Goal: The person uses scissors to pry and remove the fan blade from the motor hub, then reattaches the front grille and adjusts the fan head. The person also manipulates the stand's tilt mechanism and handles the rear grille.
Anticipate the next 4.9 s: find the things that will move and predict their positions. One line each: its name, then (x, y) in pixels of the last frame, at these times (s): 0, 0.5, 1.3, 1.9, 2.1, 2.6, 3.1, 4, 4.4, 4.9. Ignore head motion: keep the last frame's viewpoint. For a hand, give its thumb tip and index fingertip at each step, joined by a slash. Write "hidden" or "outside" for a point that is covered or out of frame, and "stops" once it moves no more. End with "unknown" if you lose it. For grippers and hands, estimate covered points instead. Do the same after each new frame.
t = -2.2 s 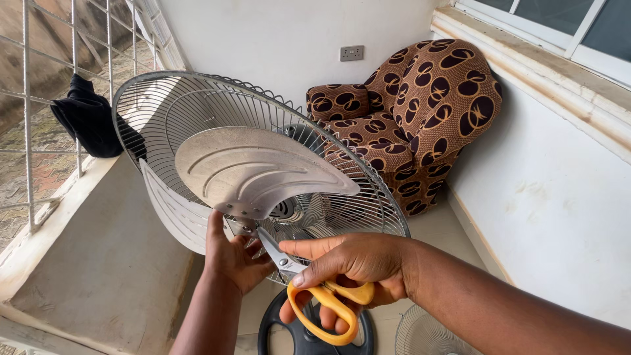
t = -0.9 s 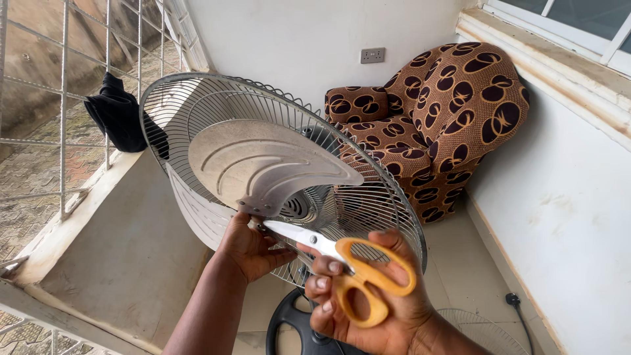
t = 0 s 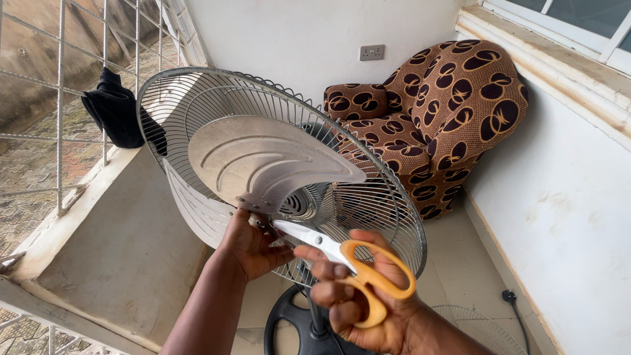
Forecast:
orange-handled scissors: (345, 258) (334, 275) (310, 298) (293, 304) (304, 307) (304, 239) (329, 263) (329, 250) (348, 266) (319, 255)
left hand: (249, 197)/(283, 218) (253, 200)/(275, 221) (253, 196)/(283, 215) (250, 198)/(284, 217) (248, 200)/(282, 217) (246, 202)/(280, 220) (251, 201)/(282, 231) (245, 220)/(288, 231) (247, 219)/(285, 233) (242, 213)/(282, 231)
right hand: (354, 233)/(293, 253) (314, 275)/(323, 279) (290, 277)/(306, 312) (283, 298)/(269, 332) (294, 306)/(287, 320) (348, 279)/(332, 239) (330, 273)/(329, 268) (276, 218)/(280, 247) (304, 218)/(329, 257) (292, 223)/(317, 265)

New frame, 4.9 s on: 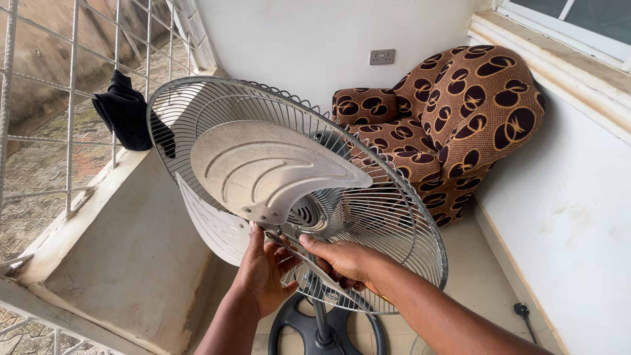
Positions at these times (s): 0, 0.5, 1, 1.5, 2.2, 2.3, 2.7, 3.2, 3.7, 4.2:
orange-handled scissors: (330, 268) (348, 271) (370, 287) (392, 315) (390, 324) (382, 321) (371, 330) (368, 334) (381, 303) (391, 305)
three-bladed metal fan propeller: (266, 215) (267, 217) (275, 218) (263, 223) (261, 206) (255, 205) (265, 215) (256, 211) stops
left hand: (251, 223)/(292, 242) (251, 223)/(295, 243) (254, 225)/(295, 244) (262, 226)/(273, 227) (281, 225)/(267, 205) (279, 223)/(268, 213) (271, 219)/(271, 228) (279, 225)/(263, 229) (288, 227)/(240, 232) (282, 236)/(234, 226)
right hand: (303, 235)/(328, 278) (300, 236)/(324, 263) (306, 235)/(327, 266) (327, 264)/(346, 299) (321, 266)/(330, 297) (323, 259)/(330, 292) (315, 275)/(318, 300) (318, 282)/(319, 309) (340, 232)/(325, 244) (353, 239)/(337, 251)

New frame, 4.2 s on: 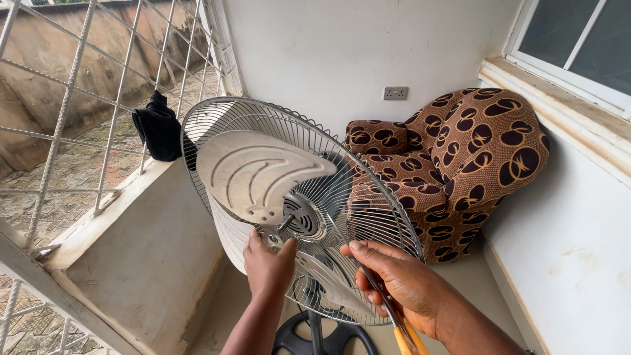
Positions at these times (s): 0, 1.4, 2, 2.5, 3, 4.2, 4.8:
orange-handled scissors: (390, 310) (417, 290) (428, 313) (414, 314) (396, 346) (349, 278) (331, 266)
three-bladed metal fan propeller: (268, 219) (265, 215) (270, 221) (281, 218) (291, 215) (273, 213) (271, 217)
left hand: (293, 243)/(249, 230) (285, 234)/(267, 232) (284, 220)/(265, 225) (295, 213)/(286, 229) (293, 207)/(299, 226) (266, 221)/(300, 233) (257, 223)/(298, 223)
right hand: (360, 245)/(343, 257) (366, 253)/(350, 255) (375, 290)/(379, 273) (371, 274)/(399, 247) (384, 288)/(368, 297) (322, 251)/(310, 228) (303, 242)/(297, 245)

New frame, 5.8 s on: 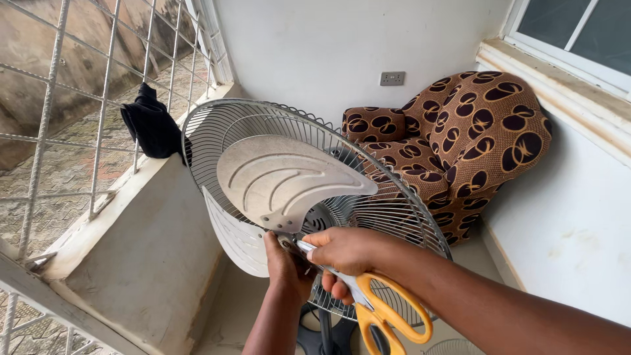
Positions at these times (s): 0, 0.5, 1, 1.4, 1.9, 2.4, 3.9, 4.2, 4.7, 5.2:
orange-handled scissors: (357, 290) (359, 286) (357, 293) (359, 285) (361, 285) (363, 281) (363, 276) stops
left hand: (267, 234)/(299, 235) (269, 235)/(303, 237) (272, 234)/(310, 233) (268, 233)/(305, 235) (265, 233)/(304, 238) (269, 230)/(305, 236) (270, 233)/(308, 235) (269, 232)/(309, 229) (268, 233)/(310, 234) (270, 235)/(304, 251)
right hand: (312, 257)/(301, 245) (316, 253)/(314, 265) (315, 264)/(313, 260) (316, 256)/(316, 256) (317, 252)/(311, 263) (317, 248)/(308, 260) (312, 255)/(303, 265) (319, 246)/(312, 257) stops

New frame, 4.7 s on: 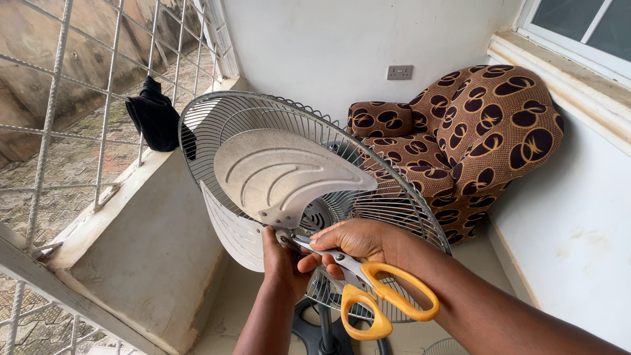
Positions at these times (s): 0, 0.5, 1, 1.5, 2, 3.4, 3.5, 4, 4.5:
orange-handled scissors: (361, 274) (362, 270) (363, 275) (362, 272) (364, 270) (363, 269) (361, 263) (362, 268) (297, 235)
three-bladed metal fan propeller: (280, 219) (283, 221) (285, 220) (290, 211) (286, 213) (284, 223) (282, 216) stops
left hand: (267, 226)/(309, 228) (269, 228)/(303, 245) (273, 226)/(302, 251) (277, 217)/(302, 246) (275, 220)/(305, 245) (277, 223)/(303, 242) (274, 221)/(307, 244) (273, 223)/(308, 245) (277, 218)/(299, 239)
right hand: (314, 242)/(309, 251) (315, 242)/(307, 251) (314, 244)/(309, 236) (312, 238)/(309, 230) (310, 238)/(308, 245) (308, 242)/(302, 250) (306, 238)/(300, 246) (301, 243)/(295, 249) (310, 247)/(302, 243)

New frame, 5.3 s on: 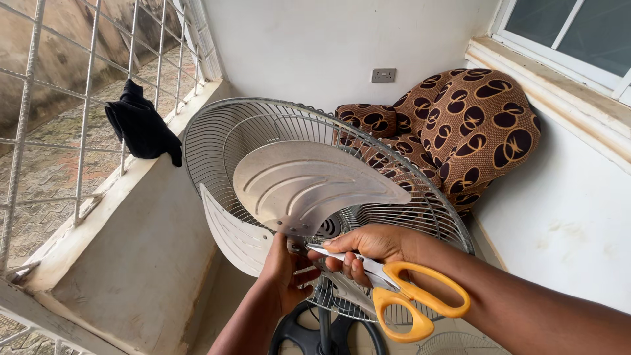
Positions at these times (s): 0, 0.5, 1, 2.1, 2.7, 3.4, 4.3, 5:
orange-handled scissors: (383, 274) (389, 282) (391, 280) (403, 268) (376, 286) (398, 264) (388, 274) (377, 281)
right hand: (326, 244)/(314, 258) (331, 259)/(319, 247) (321, 248)/(326, 264) (318, 250)/(317, 258) (318, 257)/(310, 255) (318, 253)/(316, 245) (322, 254)/(319, 259) (322, 246)/(316, 260)

